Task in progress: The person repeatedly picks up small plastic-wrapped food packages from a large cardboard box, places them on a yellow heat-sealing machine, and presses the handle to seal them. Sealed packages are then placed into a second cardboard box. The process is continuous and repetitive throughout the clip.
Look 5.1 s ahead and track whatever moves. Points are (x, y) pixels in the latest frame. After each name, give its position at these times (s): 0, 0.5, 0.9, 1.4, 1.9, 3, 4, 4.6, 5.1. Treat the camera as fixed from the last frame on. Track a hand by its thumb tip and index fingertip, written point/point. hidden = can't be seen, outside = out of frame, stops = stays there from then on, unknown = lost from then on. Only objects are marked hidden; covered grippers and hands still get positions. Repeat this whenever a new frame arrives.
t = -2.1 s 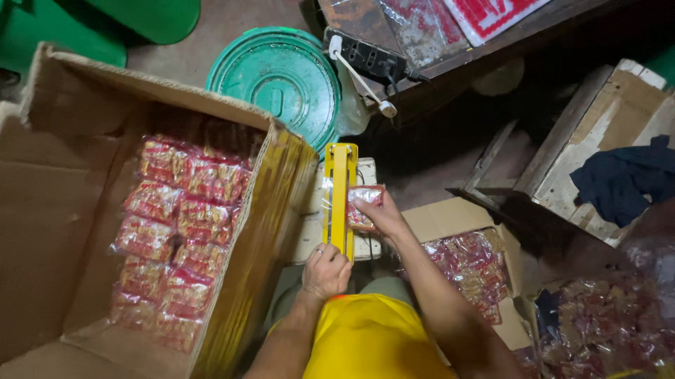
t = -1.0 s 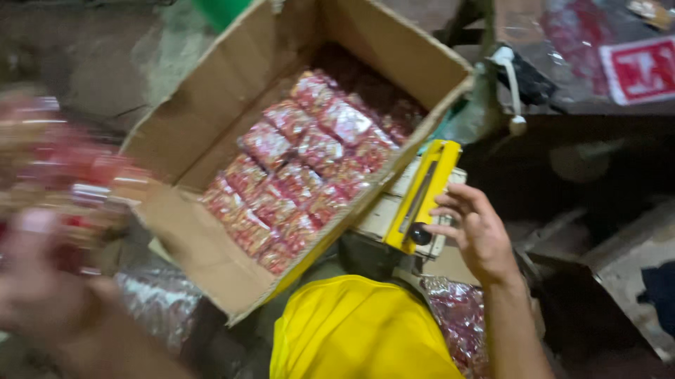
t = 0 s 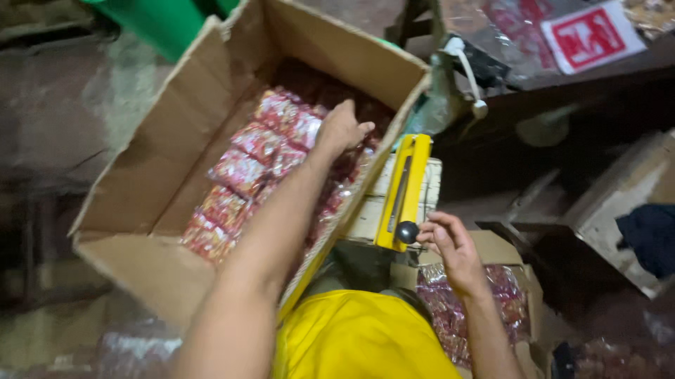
red plastic snack packet: (366, 128) (341, 88) (454, 213) (450, 277) (419, 277) (425, 209) (430, 206) (432, 205) (468, 218)
left hand: (375, 129)/(357, 117) (359, 100)/(329, 87) (462, 259)/(428, 217) (439, 278)/(428, 264) (398, 265)/(395, 272) (388, 202)/(385, 204) (411, 249)/(405, 253) (413, 250)/(407, 250) (474, 255)/(435, 200)
right hand: (441, 235)/(432, 219) (449, 235)/(438, 219) (465, 240)/(426, 201) (460, 271)/(444, 249) (424, 273)/(426, 258) (415, 206)/(426, 203) (421, 207)/(430, 206) (413, 196)/(424, 198) (469, 221)/(465, 202)

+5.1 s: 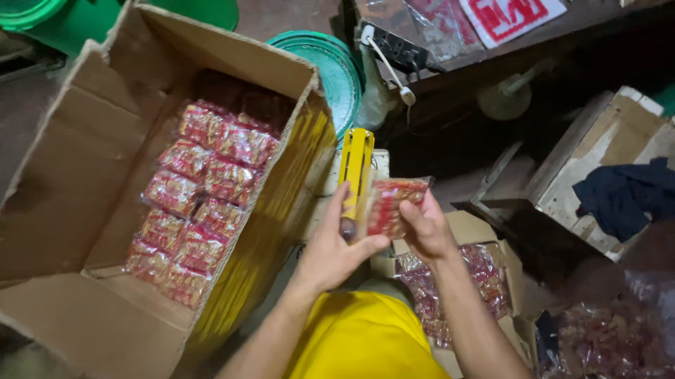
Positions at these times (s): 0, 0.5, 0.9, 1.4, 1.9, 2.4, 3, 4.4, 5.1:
red plastic snack packet: hidden hidden hidden (226, 184) (189, 169) (375, 282) (366, 277) (376, 197) (381, 193)
right hand: (401, 209)/(399, 189) (353, 206)/(347, 192) (349, 206)/(346, 194) (371, 216)/(368, 201) (358, 230)/(351, 217) (385, 277)/(379, 261) (371, 274)/(370, 261) (377, 187)/(382, 194) (374, 191)/(386, 183)

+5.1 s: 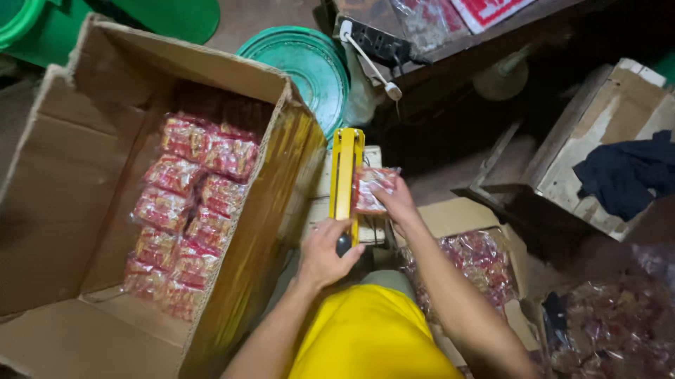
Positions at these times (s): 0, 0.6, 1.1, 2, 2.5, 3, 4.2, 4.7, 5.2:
red plastic snack packet: (374, 191) (339, 230) outside hidden hidden hidden hidden hidden hidden
red plastic snack packet: (160, 208) (160, 208) (160, 208) (172, 203) (82, 192) (375, 261) (367, 211) (373, 194) (374, 195)
left hand: (361, 255)/(350, 231) (348, 269)/(329, 231) outside (190, 215)/(157, 209) (99, 198)/(42, 179) (348, 260)/(346, 221) (340, 190)/(330, 189) (363, 240)/(355, 248) (358, 248)/(350, 254)
right hand: (366, 189)/(378, 180) (362, 241)/(347, 204) (327, 235)/(318, 218) (355, 242)/(345, 229) (331, 253)/(321, 240) (400, 248)/(378, 221) (362, 206)/(372, 201) (362, 187)/(374, 185) (371, 186)/(375, 188)

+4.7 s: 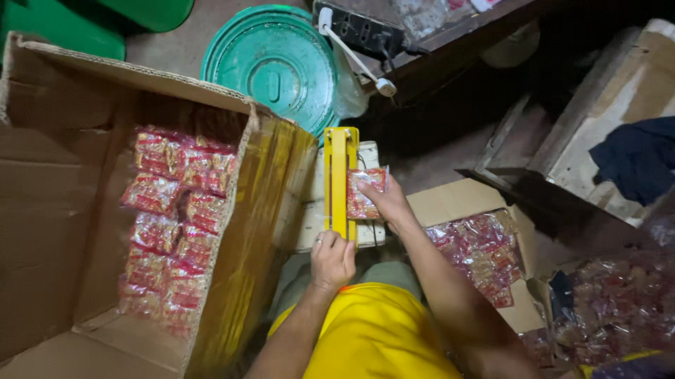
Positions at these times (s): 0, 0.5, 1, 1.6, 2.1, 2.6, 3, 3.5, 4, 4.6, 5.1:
yellow heat sealer handle: (339, 186) (337, 187) (335, 195) (327, 197) stops
red plastic snack packet: (366, 194) (367, 194) (373, 199) (281, 291) outside hidden hidden hidden hidden hidden hidden
red plastic snack packet: hidden hidden hidden hidden hidden hidden (245, 257) (153, 258) (354, 285) (393, 288) (361, 227)
left hand: (356, 246)/(349, 254) (351, 256)/(344, 260) (351, 260)/(345, 248) (281, 327)/(243, 287) outside (56, 240)/(68, 235) (243, 263)/(235, 225) (168, 277)/(156, 269) (333, 328)/(317, 301) (366, 292)/(363, 279) (328, 215)/(326, 212)
right hand: (353, 188)/(367, 182) (362, 186)/(368, 186) (360, 195)/(373, 182) (332, 307)/(326, 239) unknown

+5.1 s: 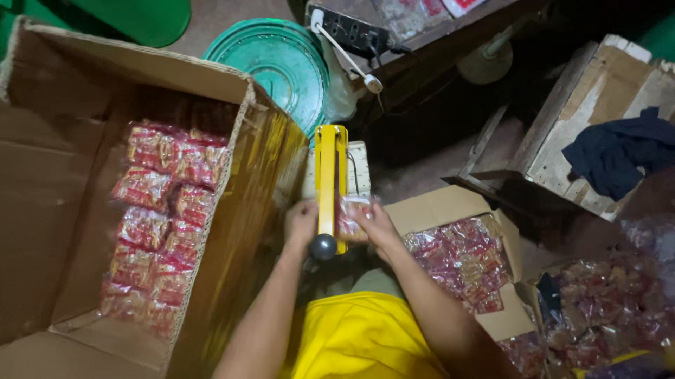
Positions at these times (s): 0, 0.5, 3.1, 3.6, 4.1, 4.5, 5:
red plastic snack packet: (353, 218) (357, 190) hidden hidden hidden hidden hidden
red plastic snack packet: (143, 187) (143, 187) (143, 187) (157, 180) (13, 178) (339, 227) (373, 250)
left hand: (320, 207)/(318, 206) (348, 234)/(339, 242) outside (184, 193)/(151, 190) (24, 187)/outside (338, 266)/(304, 237) (361, 262)/(351, 241)
right hand: (341, 213)/(355, 208) (343, 183)/(358, 182) unknown

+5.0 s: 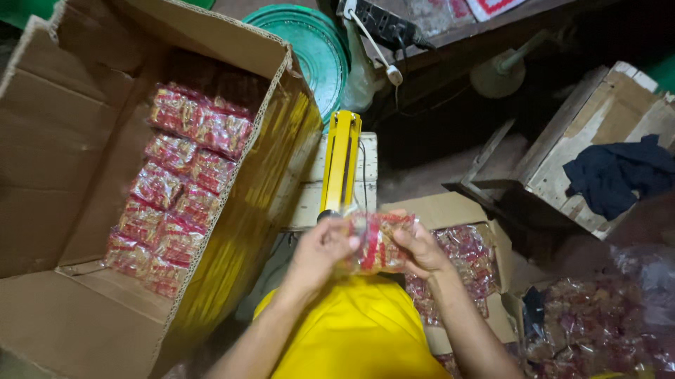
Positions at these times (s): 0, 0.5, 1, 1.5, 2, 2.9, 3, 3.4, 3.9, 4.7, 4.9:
red plastic snack packet: (374, 242) (359, 218) (363, 181) (365, 185) (364, 184) outside outside hidden hidden hidden hidden
red plastic snack packet: (221, 131) (221, 131) (221, 131) (221, 131) (221, 131) (221, 131) (221, 131) (221, 131) (233, 128) (231, 168) (360, 220)
left hand: (364, 250)/(356, 230) (329, 209)/(328, 213) (350, 223)/(347, 230) (353, 237)/(344, 243) (354, 235)/(343, 238) outside outside outside (230, 139)/(206, 124) (236, 245)/(201, 199) (329, 301)/(322, 232)
right hand: (393, 242)/(388, 227) (355, 211)/(365, 210) (353, 174)/(360, 173) (360, 181)/(368, 180) (347, 176)/(360, 170) (322, 228)/(304, 194) (318, 223)/(305, 201) (315, 220)/(306, 206) (314, 238)/(304, 222) (299, 231)/(288, 169) (398, 198)/(358, 181)

